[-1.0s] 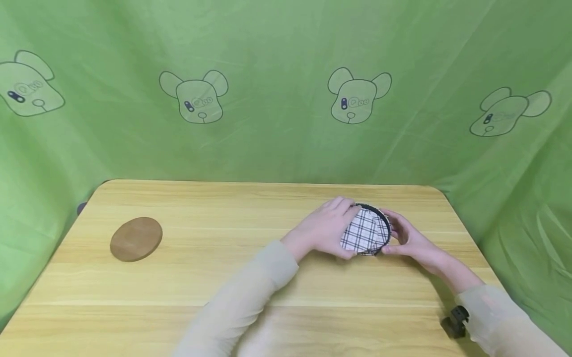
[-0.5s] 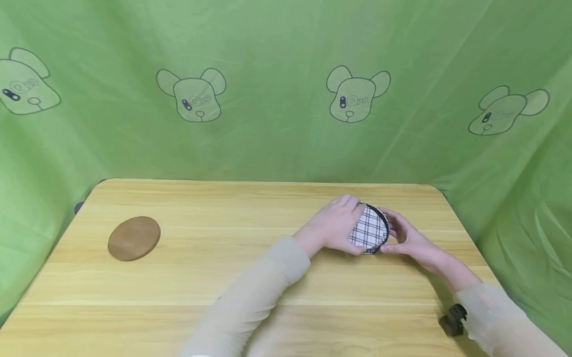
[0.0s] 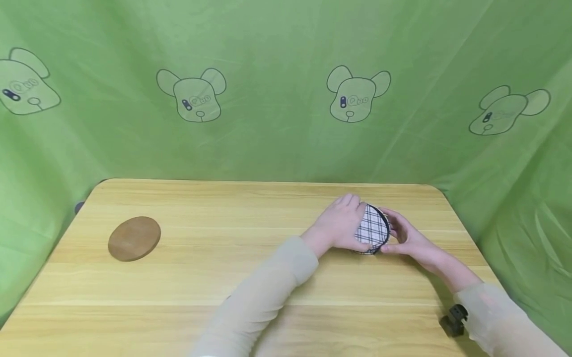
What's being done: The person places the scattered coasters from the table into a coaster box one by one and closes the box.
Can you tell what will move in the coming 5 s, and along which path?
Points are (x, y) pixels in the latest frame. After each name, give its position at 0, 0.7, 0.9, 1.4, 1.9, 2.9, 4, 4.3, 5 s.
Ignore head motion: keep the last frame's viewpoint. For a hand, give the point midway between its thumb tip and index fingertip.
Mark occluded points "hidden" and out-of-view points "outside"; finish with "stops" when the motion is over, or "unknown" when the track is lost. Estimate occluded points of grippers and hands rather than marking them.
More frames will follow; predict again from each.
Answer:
left hand: (379, 223) (382, 225) (382, 225) (380, 225) (379, 223) (365, 219) (319, 219) (309, 218) (286, 220)

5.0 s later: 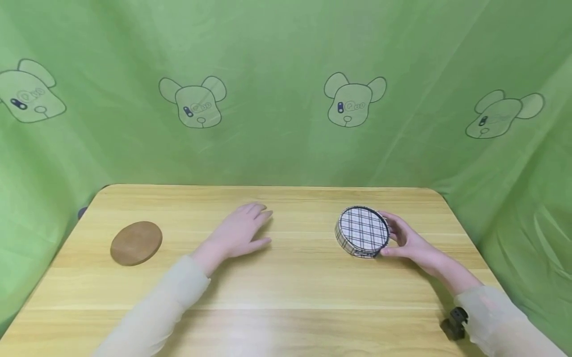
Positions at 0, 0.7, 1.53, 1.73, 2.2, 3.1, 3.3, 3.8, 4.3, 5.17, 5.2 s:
brown round coaster: (136, 243) (136, 243) (136, 243) (136, 243) (136, 243) (136, 243) (136, 243) (145, 239) (144, 241) (150, 242) (150, 242)
left hand: (286, 224) (260, 229) (227, 230) (219, 229) (195, 227) (169, 242) (168, 242) (167, 240) (167, 240) (174, 240) (174, 240)

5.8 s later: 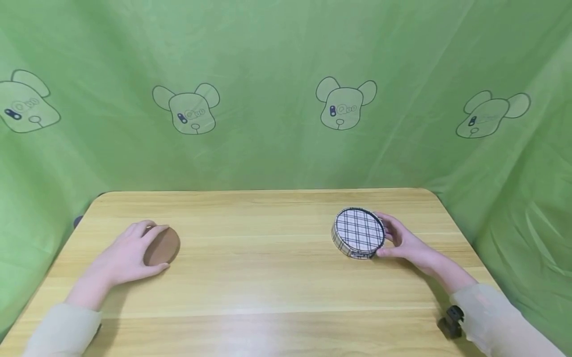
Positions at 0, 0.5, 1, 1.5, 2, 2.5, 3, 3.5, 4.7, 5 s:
brown round coaster: (160, 247) (178, 247) (198, 247) (214, 247) (230, 246) (246, 244) (266, 244) (284, 246) (325, 247) (334, 246)
left hand: (184, 244) (201, 244) (220, 245) (237, 245) (253, 243) (270, 242) (290, 243) (307, 245) (345, 248) (354, 247)

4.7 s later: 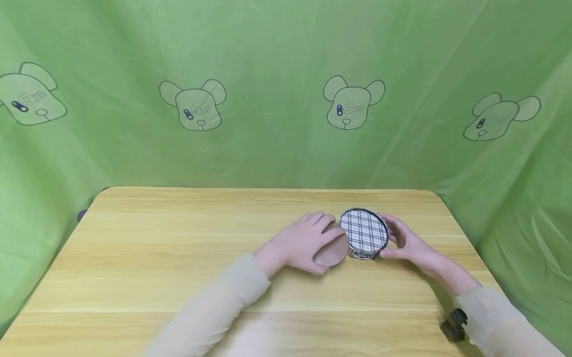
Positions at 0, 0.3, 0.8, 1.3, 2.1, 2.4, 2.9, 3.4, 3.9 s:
brown round coaster: (330, 247) (339, 247) (352, 241) (362, 231) (369, 230) stops
left hand: (349, 248) (358, 247) (371, 241) (379, 232) (387, 231) stops

